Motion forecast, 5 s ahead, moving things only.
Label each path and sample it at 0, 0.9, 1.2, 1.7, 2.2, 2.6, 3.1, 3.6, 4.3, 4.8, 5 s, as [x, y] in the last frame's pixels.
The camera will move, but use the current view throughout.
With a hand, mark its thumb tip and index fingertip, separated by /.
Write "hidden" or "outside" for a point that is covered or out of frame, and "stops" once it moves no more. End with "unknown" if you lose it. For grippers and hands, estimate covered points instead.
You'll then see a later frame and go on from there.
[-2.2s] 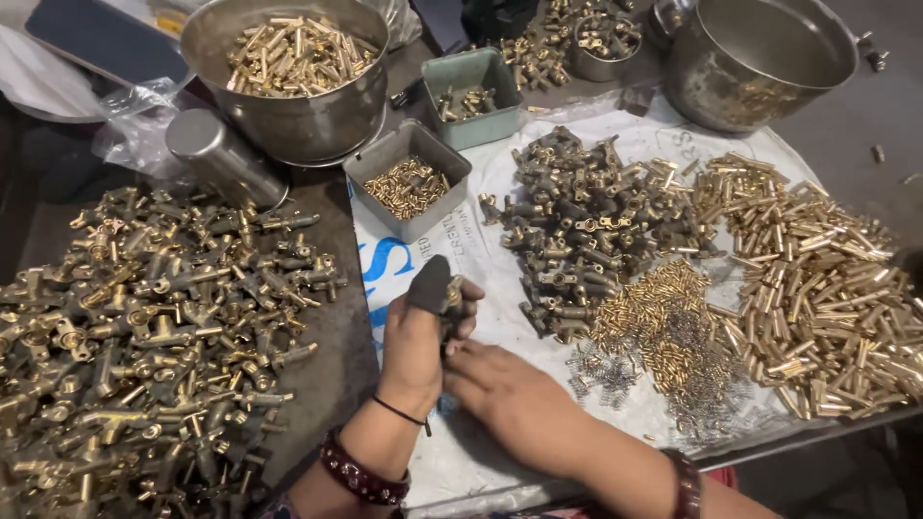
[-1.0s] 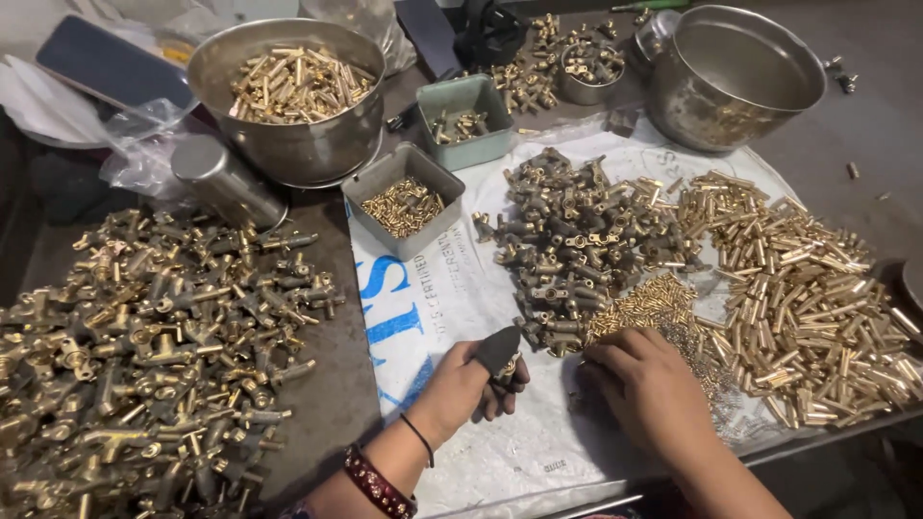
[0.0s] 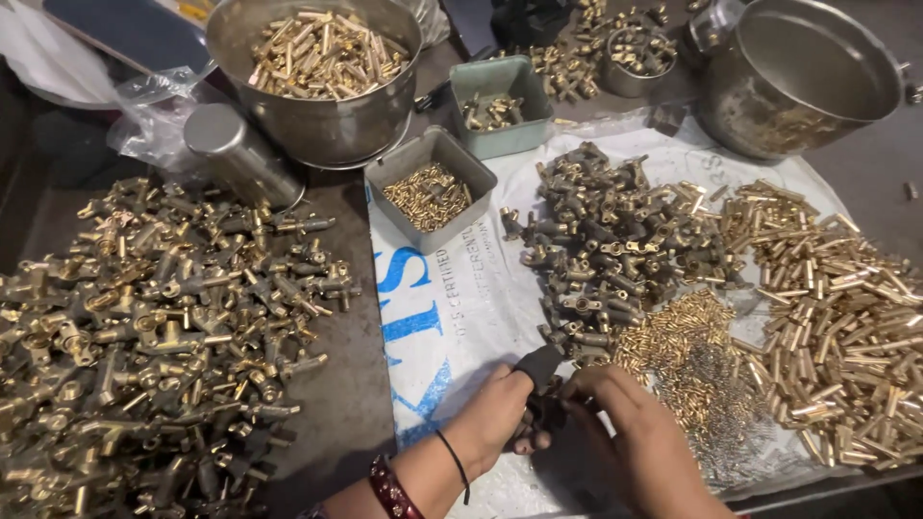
handful of brass valve fittings: [537, 412] [544, 415] [555, 407] [547, 403] [545, 387] [550, 382] [556, 397] [559, 396] [563, 405] [539, 416] [544, 411]
left hand: [539, 367]/[552, 386] [567, 396]/[569, 420] [560, 407]/[585, 394] [560, 423]/[583, 389] [553, 417]/[581, 390] [543, 411]/[571, 378] [552, 424]/[572, 405] [565, 421]/[585, 402] [568, 430]/[579, 408] [557, 375]/[564, 412] [556, 373]/[571, 401]
right hand: [581, 416]/[578, 391] [614, 330]/[618, 309] [616, 339]/[622, 315] [617, 347]/[619, 316] [596, 374]/[603, 355] [596, 460]/[588, 432] [577, 404]/[583, 391] [736, 337]/[753, 329] [607, 388]/[592, 379] [622, 395]/[614, 377] [589, 406]/[592, 387]

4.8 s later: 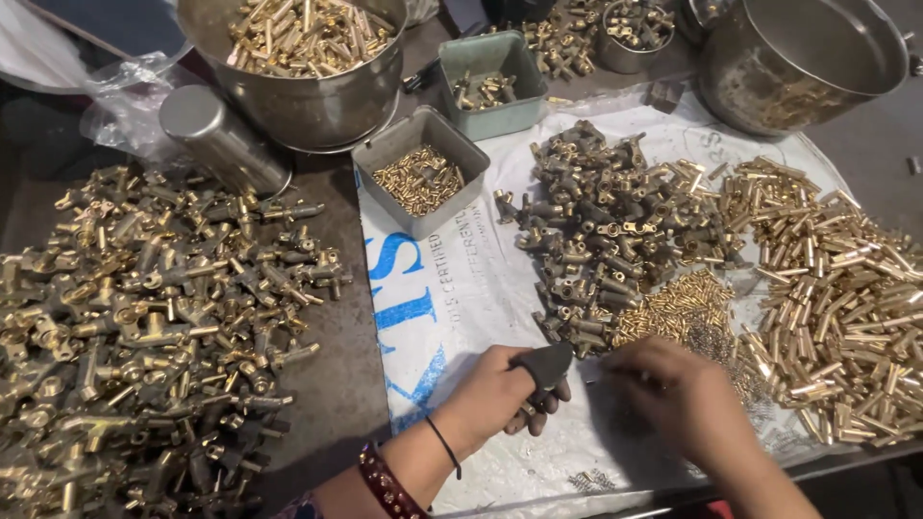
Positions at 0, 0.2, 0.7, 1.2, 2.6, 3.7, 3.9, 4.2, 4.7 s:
handful of brass valve fittings: [537, 399] [542, 395] [526, 390] [528, 408] [555, 382] [557, 389] [551, 397] [554, 399] [535, 433]
left hand: [555, 358]/[562, 395] [555, 356]/[570, 385] [528, 356]/[540, 372] [552, 361]/[559, 398] [571, 407]/[586, 383] [575, 417]/[583, 402] [570, 421]/[577, 406] [573, 418]/[573, 406] [575, 397]/[585, 422]
right hand: [622, 378]/[614, 361] [588, 390]/[591, 370] [570, 391]/[567, 362] [620, 324]/[633, 311] [628, 371]/[625, 352] [600, 371]/[596, 361] [581, 381]/[586, 378] [589, 378]/[596, 378] [584, 402]/[589, 386]

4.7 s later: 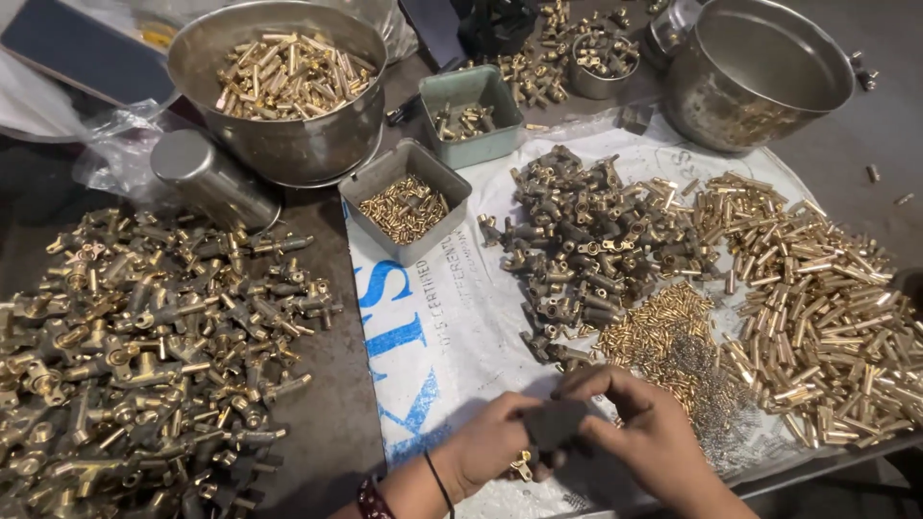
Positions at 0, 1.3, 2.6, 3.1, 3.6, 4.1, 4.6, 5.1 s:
handful of brass valve fittings: [528, 456] [515, 414] [521, 440] [537, 385] [526, 406] [544, 402] [539, 409] [543, 399]
left hand: [565, 417]/[577, 441] [523, 362]/[543, 396] [552, 398]/[556, 424] [573, 402]/[563, 346] [565, 411]/[567, 398] [565, 428]/[565, 407] [560, 431]/[565, 409] [554, 425]/[572, 395]
right hand: [574, 422]/[578, 405] [569, 404]/[558, 380] [630, 320]/[635, 296] [628, 346]/[631, 321] [627, 382]/[627, 356] [626, 389]/[623, 365] [577, 407]/[573, 392] [619, 368]/[608, 341]

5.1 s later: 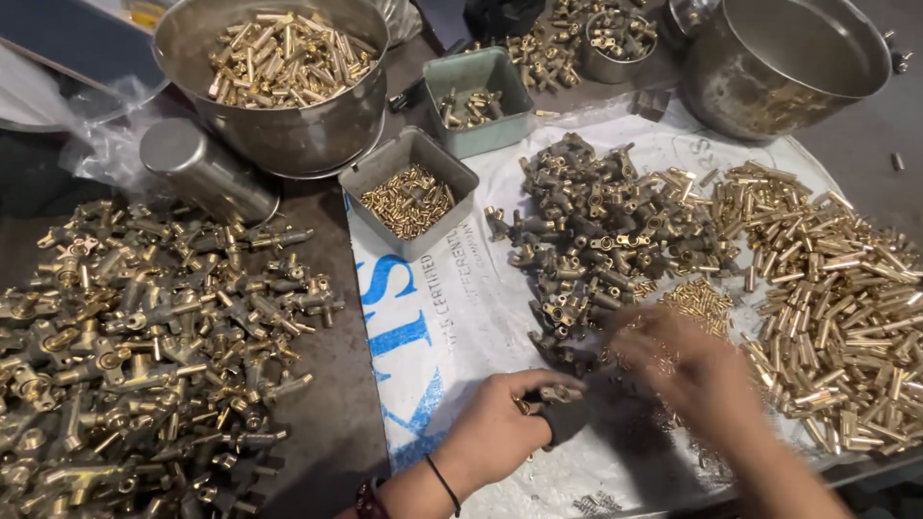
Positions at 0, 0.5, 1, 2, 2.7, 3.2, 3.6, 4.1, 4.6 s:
handful of brass valve fittings: [551, 396] [538, 398] [549, 394] [529, 428] [522, 401] [517, 402] [523, 410] [480, 367] hidden
left hand: [562, 423]/[581, 393] [561, 410]/[577, 399] [559, 420]/[574, 398] [553, 397]/[566, 405] [518, 342]/[546, 379] [515, 351]/[526, 366] [530, 366]/[549, 373] [473, 349]/[490, 346] [312, 350]/[296, 299]
right hand: [630, 365]/[618, 336] [704, 279]/[708, 263] [612, 387]/[602, 365] [636, 340]/[634, 307] [662, 290]/[661, 274] [561, 399]/[557, 378] [557, 400]/[563, 380] [589, 371]/[598, 359] [661, 281]/[669, 256]

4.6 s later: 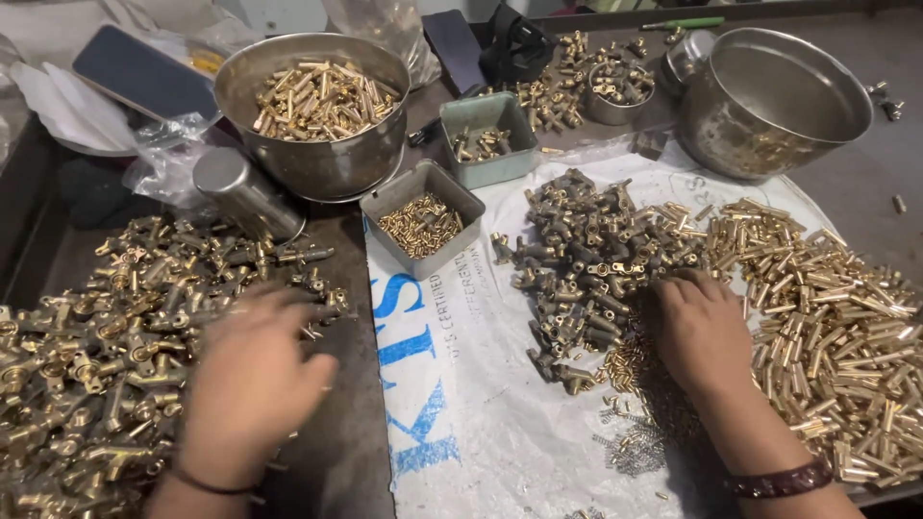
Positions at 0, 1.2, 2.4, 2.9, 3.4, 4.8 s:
handful of brass valve fittings: hidden [560, 422] [533, 402] [557, 428] [535, 465] [544, 426]
left hand: [322, 358]/[309, 312] [554, 455]/[555, 419] [531, 429]/[555, 404] [561, 459]/[574, 437] [552, 434]/[552, 456] [542, 390]/[555, 437]
right hand: [651, 306]/[658, 283] [580, 432]/[581, 415] [601, 401]/[594, 393] [586, 412]/[583, 407] [554, 452]/[564, 429] [604, 387]/[597, 364]

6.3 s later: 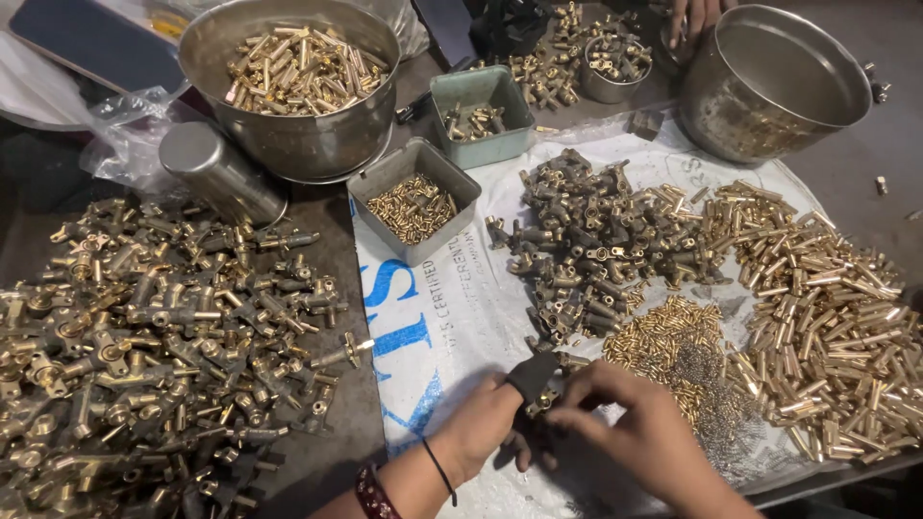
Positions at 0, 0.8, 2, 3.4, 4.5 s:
handful of brass valve fittings: [539, 409] [550, 414] [552, 407] [557, 415] [522, 456]
left hand: [538, 369]/[562, 409] [556, 450]/[576, 423] [561, 437]/[579, 424] [565, 440]/[574, 425] [560, 410]/[563, 437]
right hand: [568, 414]/[576, 402] [619, 354]/[618, 337] [657, 352]/[664, 338] [599, 425]/[577, 382] [565, 437]/[566, 397]

